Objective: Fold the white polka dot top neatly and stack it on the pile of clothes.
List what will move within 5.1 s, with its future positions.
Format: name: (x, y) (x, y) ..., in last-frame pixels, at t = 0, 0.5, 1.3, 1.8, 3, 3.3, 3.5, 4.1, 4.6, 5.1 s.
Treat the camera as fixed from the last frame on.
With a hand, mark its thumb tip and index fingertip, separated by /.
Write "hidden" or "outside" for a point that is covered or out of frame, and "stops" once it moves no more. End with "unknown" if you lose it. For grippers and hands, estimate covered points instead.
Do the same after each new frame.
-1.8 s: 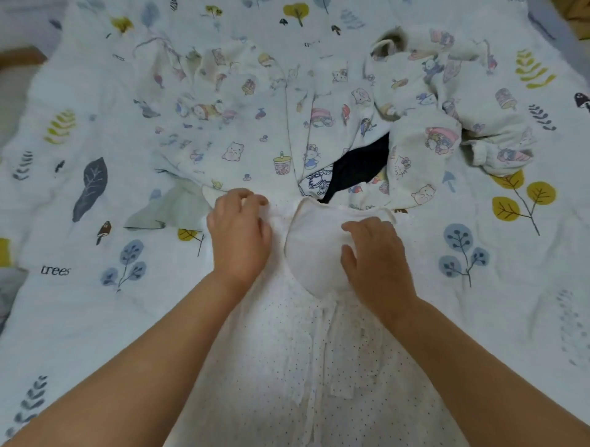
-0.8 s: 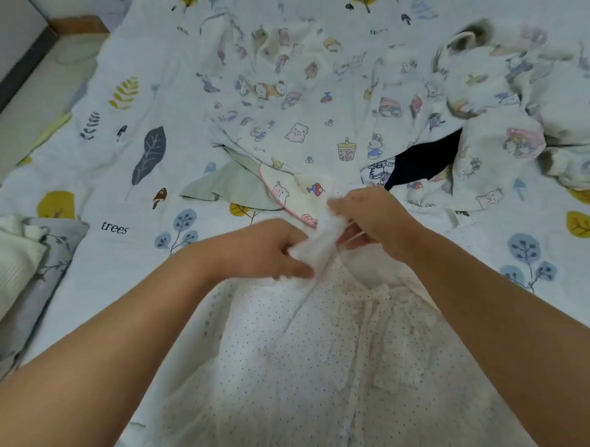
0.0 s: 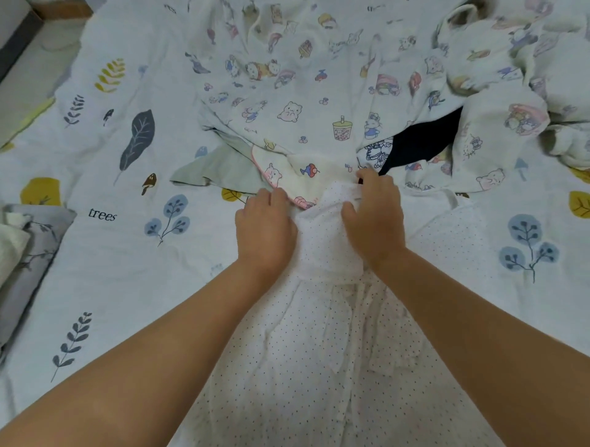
white polka dot top: (346, 350) (355, 356) (344, 411) (356, 430) (372, 438) (366, 421) (366, 413) (366, 432) (369, 426) (364, 406)
left hand: (277, 214)/(279, 201) (330, 244)/(335, 210) (218, 334)/(217, 311) (184, 388)/(156, 408) outside/(323, 360) (333, 431)/(316, 357) outside/(303, 415) outside outside outside
right hand: (353, 203)/(357, 175) (341, 238)/(352, 202) outside/(508, 411) outside outside/(472, 407) outside/(437, 400) outside outside outside outside

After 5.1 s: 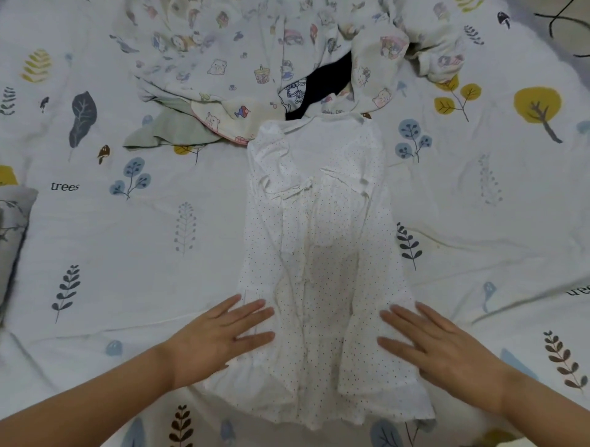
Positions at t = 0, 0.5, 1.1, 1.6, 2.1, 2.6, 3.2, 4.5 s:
white polka dot top: (320, 275) (325, 265) (321, 166) (319, 179) (319, 175) (321, 182) (323, 173) (268, 204)
left hand: (209, 384)/(269, 329) (262, 310)/(267, 327) (263, 124)/(278, 134) (260, 139)/(239, 143) (258, 137)/(224, 115) (299, 174)/(292, 146) (260, 199)/(243, 167) (240, 169)/(210, 139)
right hand: (443, 370)/(382, 335) (418, 340)/(388, 346) (377, 137)/(372, 144) (376, 145)/(391, 141) (377, 140)/(415, 114) (340, 168)/(353, 142) (378, 206)/(391, 207) (277, 210)/(286, 180)

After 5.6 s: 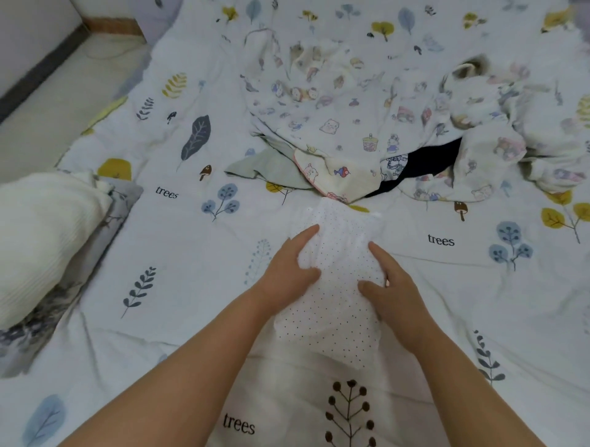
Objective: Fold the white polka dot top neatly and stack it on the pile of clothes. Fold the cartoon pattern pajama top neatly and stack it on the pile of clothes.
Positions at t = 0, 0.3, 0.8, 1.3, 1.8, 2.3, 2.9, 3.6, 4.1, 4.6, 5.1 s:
white polka dot top: (334, 284) (286, 256) (94, 224) (52, 246) (75, 249) (72, 255) (34, 228) stops
cartoon pattern pajama top with pink trim: (343, 111) (343, 111) (343, 111) (343, 111) (343, 111) (343, 111) (343, 111) (343, 111) (343, 111) (333, 122) (340, 122)
left hand: (318, 269)/(320, 222) (249, 246)/(250, 185) outside outside outside outside outside (219, 210)/(216, 221) (338, 169)/(338, 183) (329, 161)/(338, 133) (338, 125)/(331, 132)
right hand: (358, 280)/(367, 238) (301, 258)/(308, 205) (11, 216)/(50, 153) outside/(19, 204) outside outside outside (310, 228)/(296, 241) (426, 167)/(415, 172) (356, 182)/(368, 129) (365, 141)/(365, 155)

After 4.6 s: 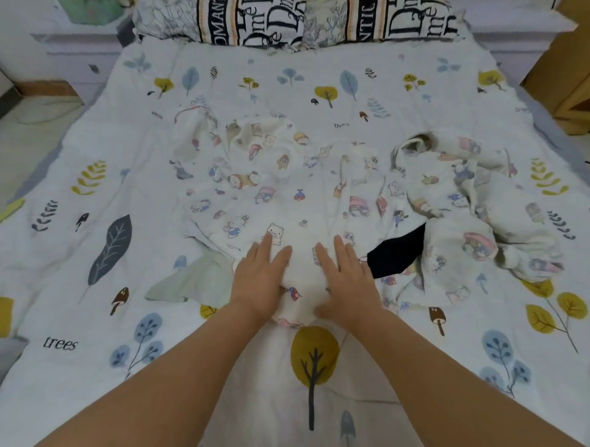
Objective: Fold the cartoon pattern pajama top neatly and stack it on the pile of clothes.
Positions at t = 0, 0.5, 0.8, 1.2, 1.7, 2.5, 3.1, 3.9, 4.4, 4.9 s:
cartoon pattern pajama top with pink trim: (286, 207) (286, 218) (278, 241) (226, 408) hidden hidden hidden hidden hidden hidden
left hand: (279, 279)/(286, 243) (276, 265)/(265, 287) (283, 223)/(265, 279) unknown
right hand: (312, 303)/(320, 239) (311, 284)/(314, 299) (373, 222)/(379, 252) unknown

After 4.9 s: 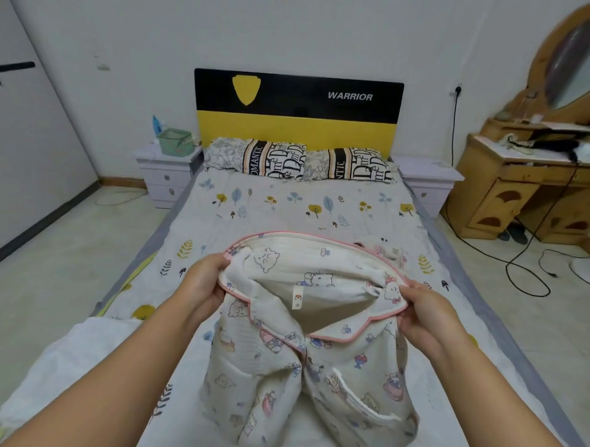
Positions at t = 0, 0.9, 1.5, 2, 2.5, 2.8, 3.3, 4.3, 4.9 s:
cartoon pattern pajama top with pink trim: (309, 359) (304, 348) (311, 349) (327, 355) (325, 368) (304, 425) outside (303, 379) (306, 398)
left hand: (231, 266)/(241, 260) (243, 269)/(244, 256) (235, 247)/(237, 248) (262, 259)/(256, 260) (237, 274)/(233, 278) (200, 279)/(185, 286) (63, 249)/(56, 256) (260, 305)/(254, 308) (302, 345)/(301, 328)
right hand: (392, 290)/(386, 276) (383, 280)/(383, 275) (391, 292)/(377, 278) (403, 265)/(404, 278) (417, 287)/(415, 289) (436, 303)/(439, 313) (569, 350)/(564, 325) (344, 311)/(353, 315) (364, 346)/(361, 334)

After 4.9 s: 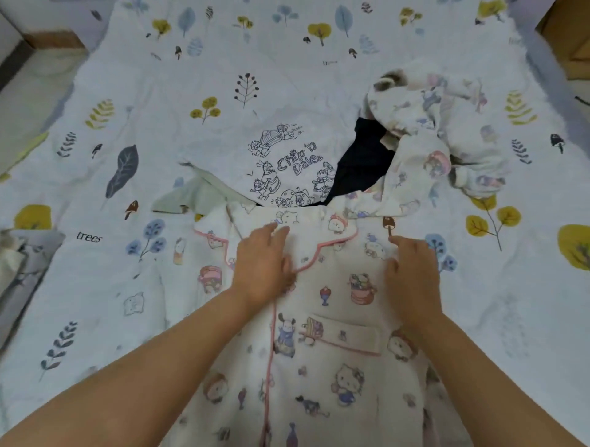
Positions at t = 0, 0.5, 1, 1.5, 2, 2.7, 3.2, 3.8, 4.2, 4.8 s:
cartoon pattern pajama top with pink trim: (286, 346) (281, 354) (285, 356) (298, 362) (309, 364) (315, 356) (309, 362) (282, 372) (280, 366) (281, 362)
left hand: (281, 260)/(281, 232) (343, 309)/(345, 274) (343, 303)/(340, 273) (432, 301)/(443, 290) (475, 257)/(474, 242) (465, 282)/(470, 271) (370, 325)/(365, 293) (262, 327)/(259, 311) (234, 289)/(219, 283) (210, 268)/(206, 270)
right hand: (396, 261)/(392, 238) (393, 352)/(411, 373) (427, 353)/(423, 337) (450, 410)/(447, 430) outside outside (316, 383)/(323, 338) (417, 286)/(413, 262) (401, 269)/(436, 255) (406, 297)/(429, 273)

